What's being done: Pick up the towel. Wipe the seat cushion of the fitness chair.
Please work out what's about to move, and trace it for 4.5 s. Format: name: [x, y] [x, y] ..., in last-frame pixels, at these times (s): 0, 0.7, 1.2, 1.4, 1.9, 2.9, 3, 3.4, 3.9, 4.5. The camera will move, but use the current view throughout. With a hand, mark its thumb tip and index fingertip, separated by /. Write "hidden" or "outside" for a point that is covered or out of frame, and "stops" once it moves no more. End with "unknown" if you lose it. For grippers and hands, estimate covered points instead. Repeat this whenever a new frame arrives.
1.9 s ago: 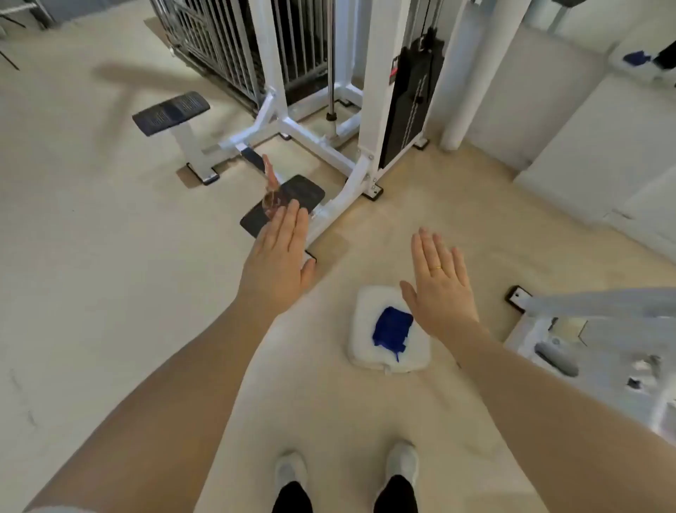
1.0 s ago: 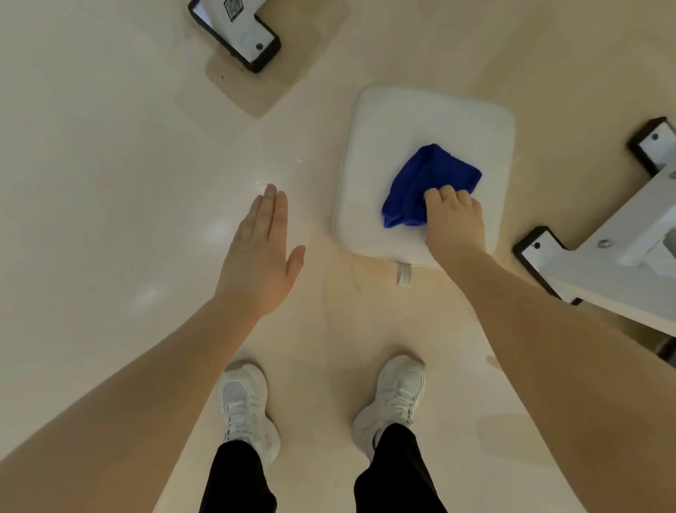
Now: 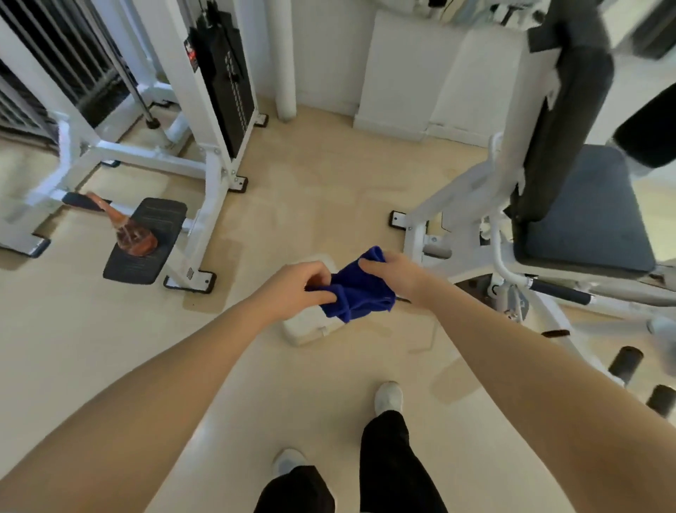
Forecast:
blue towel: [357, 289] [604, 259] outside outside [643, 148] [546, 141] [545, 138] [540, 136] [552, 143] [572, 152]
left hand: [333, 296]/[325, 293] [521, 259]/[533, 252] [674, 199]/[668, 225] outside/[668, 195] [612, 155]/[605, 160] [560, 190]/[525, 175] [557, 183]/[530, 164] stops
right hand: [357, 261]/[360, 273] [615, 226]/[606, 221] outside outside [616, 174]/[625, 153] [536, 160]/[532, 148] [536, 156]/[533, 144] [534, 152]/[528, 143] [543, 164]/[537, 150] [566, 173]/[556, 159]

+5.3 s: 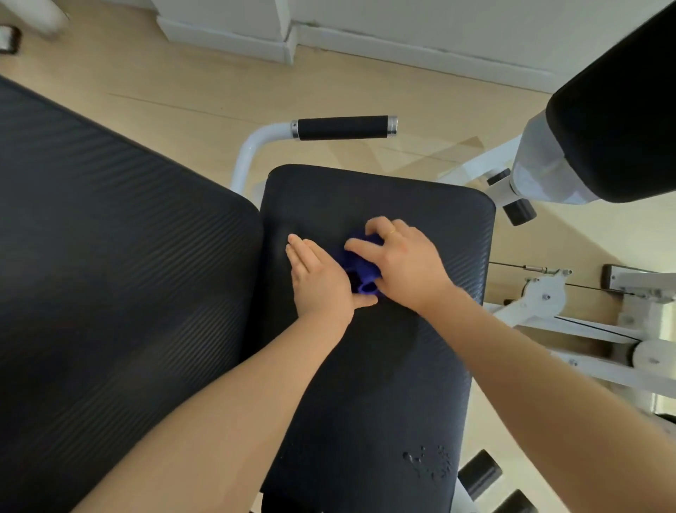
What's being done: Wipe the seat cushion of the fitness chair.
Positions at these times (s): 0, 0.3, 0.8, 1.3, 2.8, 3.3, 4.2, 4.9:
blue towel: [362, 263] [369, 242] [382, 281] [407, 288] [443, 230] [418, 266] [360, 270] [312, 276]
left hand: [376, 294]/[302, 234] [374, 293]/[300, 232] [374, 294]/[301, 234] [373, 293]/[310, 230] [388, 329]/[373, 240] [388, 330]/[368, 244] [336, 352]/[272, 288] [336, 349]/[264, 296]
right hand: [373, 279]/[356, 249] [378, 259]/[373, 225] [385, 295]/[378, 255] [417, 303]/[405, 267] [448, 233]/[444, 205] [422, 275]/[425, 247] [366, 288]/[367, 253] [333, 280]/[315, 252]

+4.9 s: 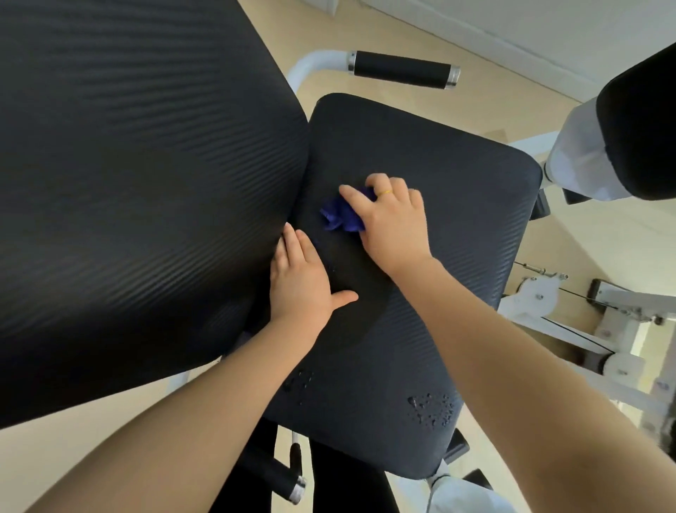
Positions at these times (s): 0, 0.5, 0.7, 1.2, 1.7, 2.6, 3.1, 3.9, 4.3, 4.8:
blue towel: [345, 213] [326, 157] [304, 232] [311, 224] [327, 189] [306, 244] [336, 244] [369, 276] [389, 309] [450, 282]
left hand: [358, 288]/[294, 223] [328, 289]/[289, 240] [307, 288]/[285, 241] [309, 294]/[283, 244] [296, 318]/[267, 274] [305, 366]/[262, 300] [299, 350]/[261, 299] [326, 367]/[281, 308] [352, 370]/[293, 309] [391, 368]/[314, 321]
right hand: [365, 221]/[353, 187] [336, 170]/[343, 139] [311, 247]/[310, 216] [326, 226]/[315, 201] [339, 203]/[338, 175] [320, 256]/[319, 229] [347, 259]/[352, 227] [379, 286]/[379, 257] [400, 324]/[399, 293] [461, 294]/[465, 266]

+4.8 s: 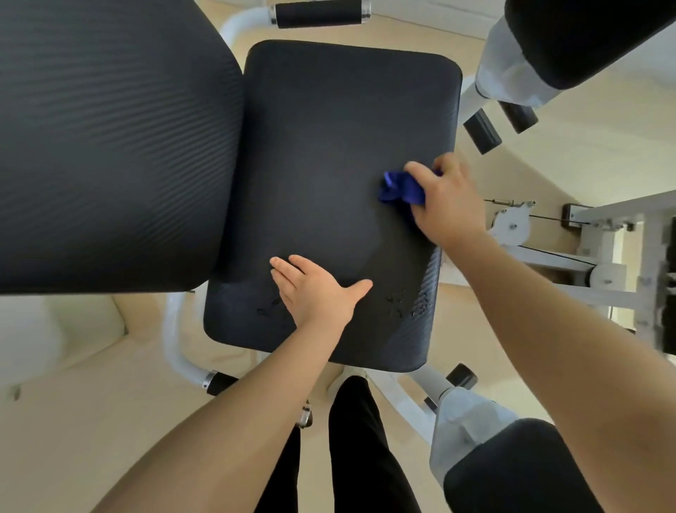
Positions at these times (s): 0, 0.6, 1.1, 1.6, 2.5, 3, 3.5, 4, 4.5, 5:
blue towel: [402, 187] [404, 251] [423, 265] [426, 253] [398, 290] [387, 261] [356, 270] [311, 262] [270, 282] [246, 271]
left hand: [364, 276]/[285, 251] [374, 278]/[286, 252] [370, 280]/[284, 252] [370, 278]/[283, 252] [330, 311]/[270, 275] [288, 313]/[266, 273] [267, 316]/[261, 276] [264, 321]/[239, 279] [270, 323]/[200, 286] [269, 322]/[205, 288]
right hand: [413, 195]/[411, 168] [417, 262]/[404, 236] [438, 268]/[422, 244] [434, 258]/[422, 236] [408, 291]/[399, 267] [395, 272]/[397, 245] [363, 282]/[377, 247] [324, 274]/[322, 244] [282, 293]/[275, 261] [255, 287]/[259, 249]

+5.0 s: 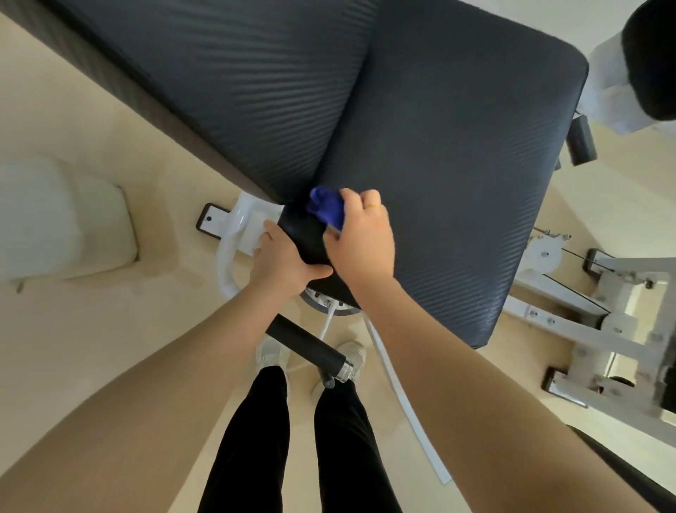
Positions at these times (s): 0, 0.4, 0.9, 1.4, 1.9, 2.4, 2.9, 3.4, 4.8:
blue towel: [326, 206] [264, 257] [280, 270] [323, 248] [345, 233] [276, 234] [317, 255] [365, 308] [417, 303]
left hand: [332, 266]/[270, 217] [261, 288]/[264, 281] [270, 287]/[281, 245] [284, 277]/[290, 241] [288, 272]/[269, 217] [257, 230]/[279, 236] [296, 234]/[285, 228] [342, 280]/[302, 254] [385, 312]/[339, 272]
right hand: [332, 225]/[345, 187] [276, 265]/[264, 229] [293, 280]/[277, 249] [343, 265]/[337, 230] [353, 245]/[362, 211] [279, 249]/[291, 218] [303, 283]/[304, 246] [368, 322]/[353, 290] [424, 319]/[429, 286]

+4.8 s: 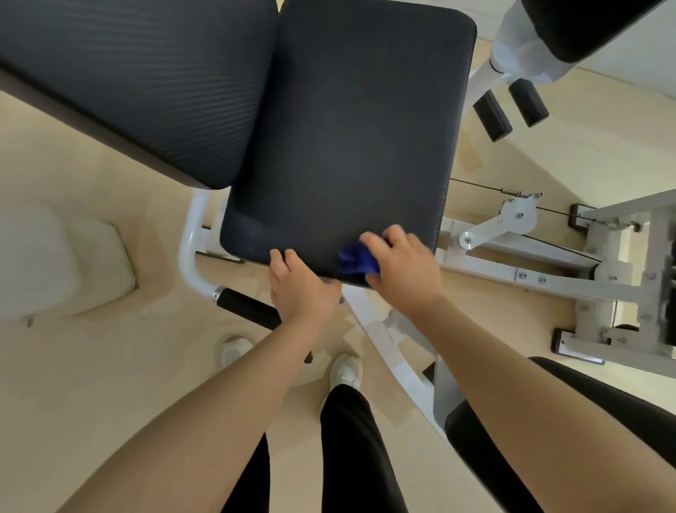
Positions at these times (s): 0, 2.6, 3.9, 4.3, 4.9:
blue towel: [359, 260] [381, 300] [461, 200] [447, 235] [440, 204]
left hand: [331, 274]/[285, 246] [288, 265]/[231, 240] [407, 272]/[373, 207] [406, 273]/[372, 209] [408, 218]/[385, 197]
right hand: [369, 274]/[367, 243] [383, 302]/[384, 297] [466, 190]/[455, 193] [441, 225]/[443, 234] [430, 218]/[436, 207]

